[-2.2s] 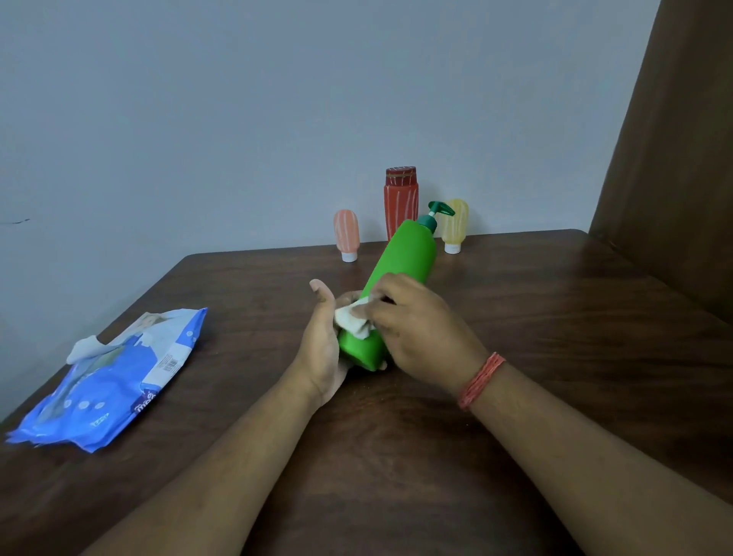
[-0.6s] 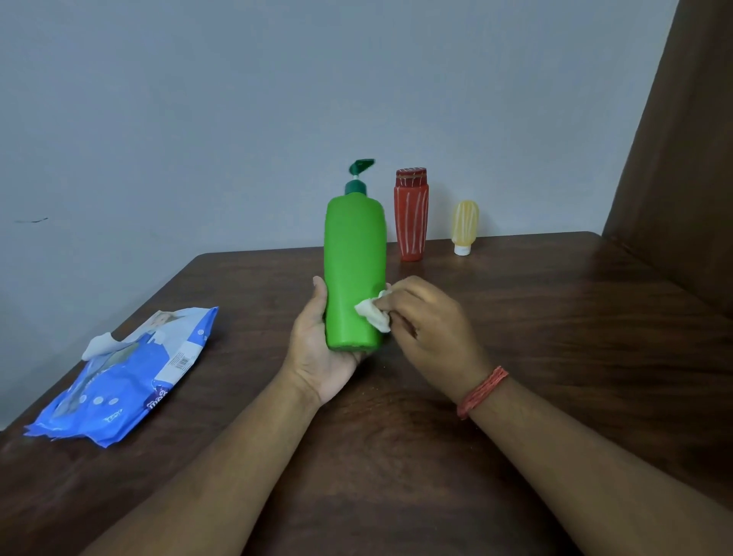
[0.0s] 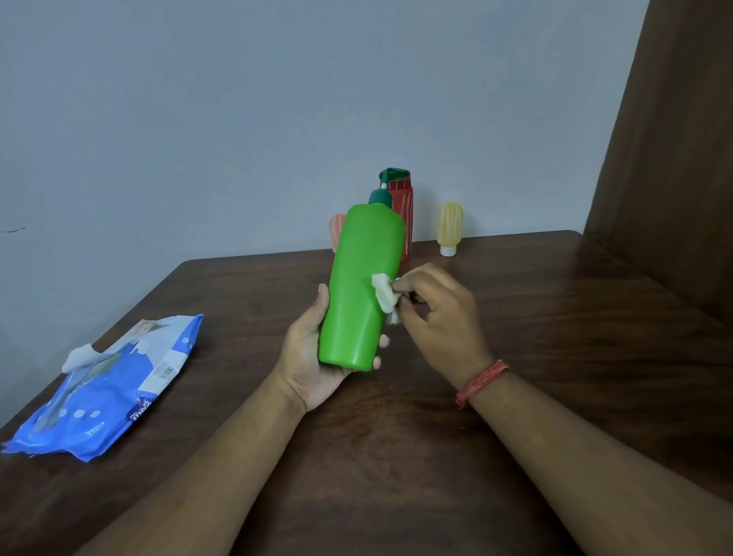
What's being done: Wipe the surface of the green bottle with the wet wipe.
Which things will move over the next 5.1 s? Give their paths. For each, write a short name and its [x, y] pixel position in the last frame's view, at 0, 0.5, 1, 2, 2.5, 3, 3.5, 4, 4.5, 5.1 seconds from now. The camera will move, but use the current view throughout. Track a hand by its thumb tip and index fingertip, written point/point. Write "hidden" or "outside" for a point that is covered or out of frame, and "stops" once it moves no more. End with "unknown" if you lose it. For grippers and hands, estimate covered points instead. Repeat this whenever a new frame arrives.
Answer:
green pump bottle: [362, 281] [394, 298] [378, 292] [388, 313] [384, 305] [362, 314] [341, 300] [302, 295] [305, 289] [313, 282]
white wet wipe: [386, 295] [447, 244] [410, 268] [430, 233] [434, 238] [357, 301] [354, 363] [354, 323] [344, 310] [337, 323]
left hand: [328, 285]/[383, 296] [360, 297]/[404, 315] [345, 294]/[394, 308] [387, 318]/[385, 307] [385, 316]/[377, 290] [315, 290]/[375, 302] [295, 285]/[356, 299] [248, 288]/[315, 287] [257, 285]/[306, 293] [321, 277]/[344, 290]
right hand: [407, 295]/[397, 291] [457, 255]/[448, 234] [425, 276]/[417, 269] [430, 248]/[429, 239] [425, 252]/[429, 242] [373, 309]/[363, 298] [366, 355]/[368, 357] [354, 330]/[351, 328] [350, 317]/[345, 315] [350, 326]/[343, 316]

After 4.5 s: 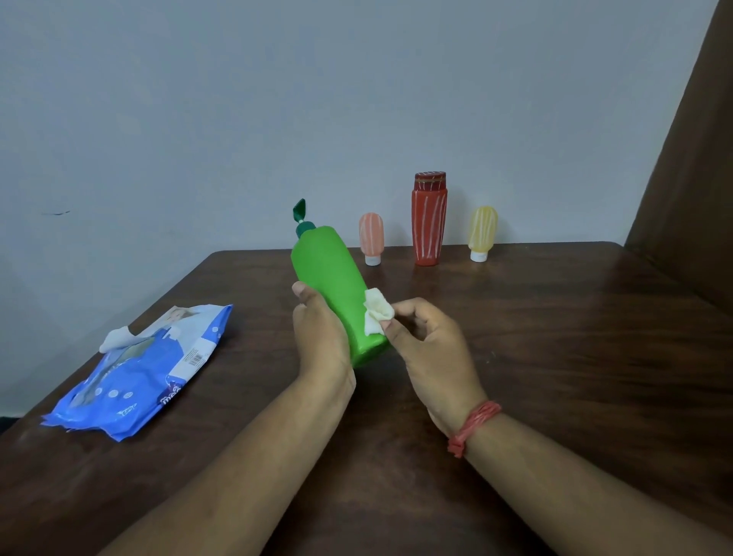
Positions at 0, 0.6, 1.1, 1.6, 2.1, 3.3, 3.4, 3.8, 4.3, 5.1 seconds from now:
green pump bottle: [336, 287] [345, 280] [344, 271] [367, 277] [357, 279] [396, 295] [387, 295] [410, 305] [422, 308] [423, 307]
white wet wipe: [376, 311] [368, 323] [368, 331] [390, 311] [384, 327] [426, 286] [413, 302] [448, 282] [473, 257] [465, 266]
left hand: [289, 279]/[336, 291] [354, 275]/[375, 290] [320, 281]/[368, 284] [329, 285]/[378, 287] [322, 286]/[372, 290] [357, 290]/[411, 305] [354, 289]/[409, 299] [380, 294]/[423, 314] [394, 295]/[423, 308] [399, 299]/[422, 302]
right hand: [381, 318]/[376, 316] [381, 327]/[374, 317] [384, 329]/[377, 321] [402, 313]/[396, 307] [393, 328]/[392, 323] [426, 288]/[428, 290] [416, 303]/[419, 305] [449, 282]/[445, 263] [481, 258]/[477, 240] [481, 269]/[471, 262]

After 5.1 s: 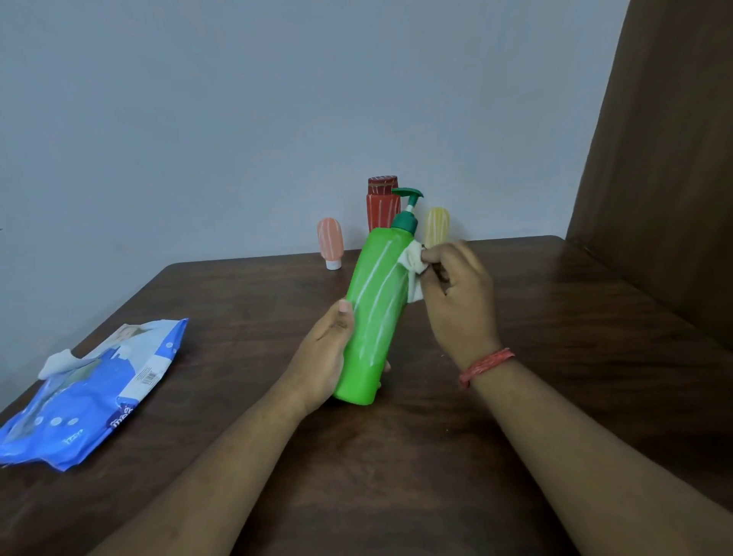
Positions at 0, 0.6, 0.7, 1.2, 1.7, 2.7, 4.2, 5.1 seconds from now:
green pump bottle: [376, 307] [373, 307] [365, 304] [371, 309] [367, 311] [364, 313] [353, 308] [348, 305]
white wet wipe: [413, 266] [413, 263] [387, 283] [415, 265] [402, 283] [404, 275] [364, 320] [351, 338]
left hand: [351, 302]/[376, 302] [345, 304]/[374, 305] [336, 301]/[367, 303] [340, 303]/[373, 309] [338, 302]/[376, 316] [334, 300]/[378, 319] [321, 296]/[367, 310] [308, 291]/[364, 304]
right hand: [428, 268]/[418, 262] [425, 269]/[415, 258] [405, 283]/[395, 277] [426, 266]/[416, 253] [414, 283]/[404, 274] [412, 277]/[403, 265] [377, 312]/[367, 308] [362, 329]/[352, 325]

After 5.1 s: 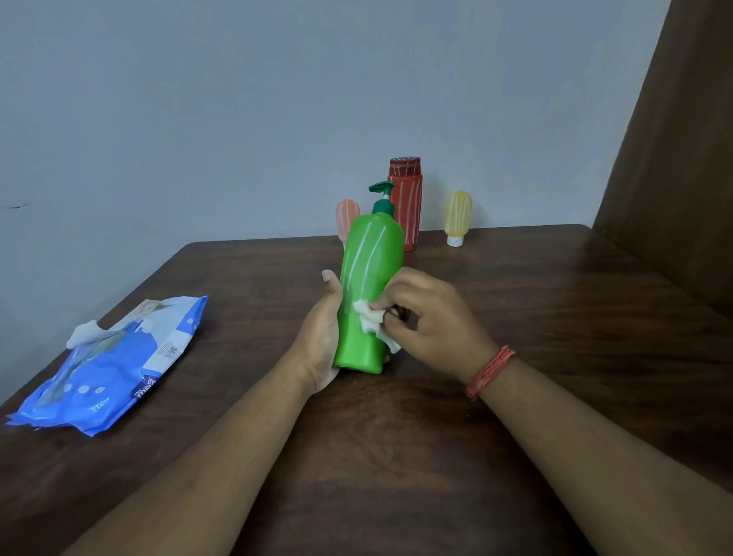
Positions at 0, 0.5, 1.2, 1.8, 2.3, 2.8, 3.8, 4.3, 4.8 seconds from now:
green pump bottle: [369, 287] [361, 280] [372, 270] [404, 280] [400, 280] [401, 282] [395, 281] stops
white wet wipe: [372, 320] [367, 321] [375, 308] [449, 240] [419, 249] [405, 255] [402, 262] [388, 272] [385, 273]
left hand: [329, 270]/[385, 286] [321, 273]/[374, 284] [351, 270]/[370, 270] [379, 278]/[382, 307] [384, 277]/[383, 306] [378, 283]/[381, 308] [362, 272]/[379, 298] [359, 273]/[378, 293] [347, 270]/[381, 290]
right hand: [383, 311]/[373, 307] [380, 314]/[371, 309] [390, 302]/[386, 297] [462, 242]/[452, 224] [437, 247]/[428, 237] [429, 250]/[416, 240] [422, 259]/[405, 247] [410, 270]/[389, 256] [404, 275]/[387, 258]

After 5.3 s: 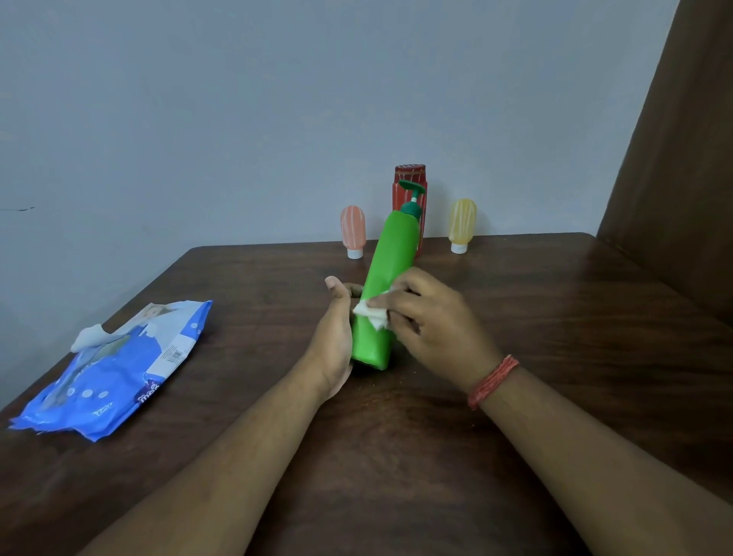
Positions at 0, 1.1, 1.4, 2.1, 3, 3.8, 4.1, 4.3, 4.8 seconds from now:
green pump bottle: [386, 281] [361, 278] [358, 280] [377, 284] [400, 304] [387, 292] [378, 287] [393, 297] [387, 298]
white wet wipe: [372, 311] [365, 324] [367, 319] [395, 290] [460, 252] [435, 266] [421, 273] [448, 261] [442, 262]
left hand: [335, 274]/[374, 296] [310, 272]/[376, 285] [317, 275]/[376, 285] [337, 273]/[398, 295] [366, 287]/[421, 324] [351, 276]/[414, 309] [344, 275]/[408, 304] [357, 282]/[418, 315] [352, 283]/[414, 317]
right hand: [390, 308]/[371, 300] [381, 318]/[364, 312] [383, 315]/[367, 308] [413, 286]/[398, 275] [453, 254]/[451, 238] [429, 264]/[433, 257] [417, 271]/[422, 266] [440, 261]/[449, 254] [435, 264]/[439, 255]

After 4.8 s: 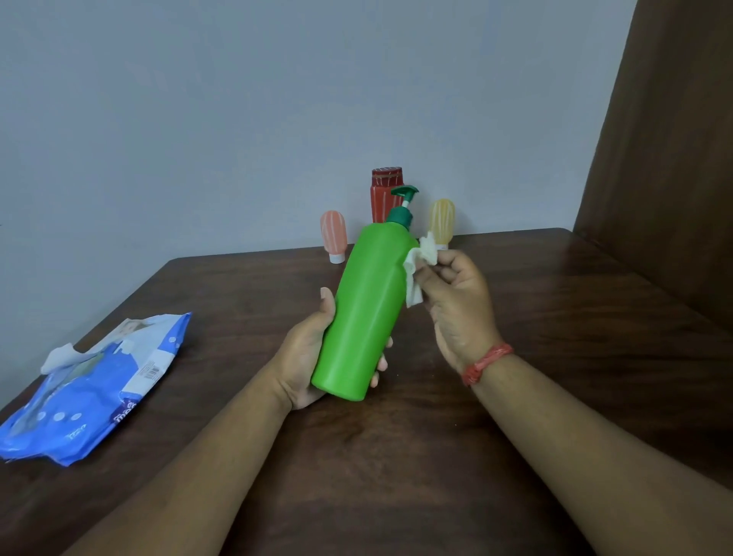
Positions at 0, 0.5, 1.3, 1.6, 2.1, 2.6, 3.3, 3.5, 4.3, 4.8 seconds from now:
green pump bottle: [366, 303] [350, 290] [307, 278] [293, 282] [305, 278] [307, 276] [359, 290] [371, 298] [390, 305] [393, 308]
white wet wipe: [419, 264] [390, 285] [334, 317] [342, 332] [344, 334] [346, 335] [406, 277] [435, 252] [471, 222] [477, 224]
left hand: [331, 289]/[394, 320] [314, 279]/[378, 306] [268, 279]/[328, 280] [258, 282]/[317, 279] [271, 280]/[336, 286] [272, 277]/[342, 285] [322, 280]/[373, 309] [347, 294]/[376, 310] [362, 300]/[384, 314] [369, 304]/[389, 321]
right hand: [413, 266]/[416, 257] [387, 281]/[390, 272] [355, 324]/[335, 311] [349, 331]/[345, 328] [322, 346]/[361, 323] [323, 345]/[360, 321] [394, 278]/[395, 270] [425, 253]/[427, 242] [456, 223]/[443, 210] [459, 221]/[431, 214]

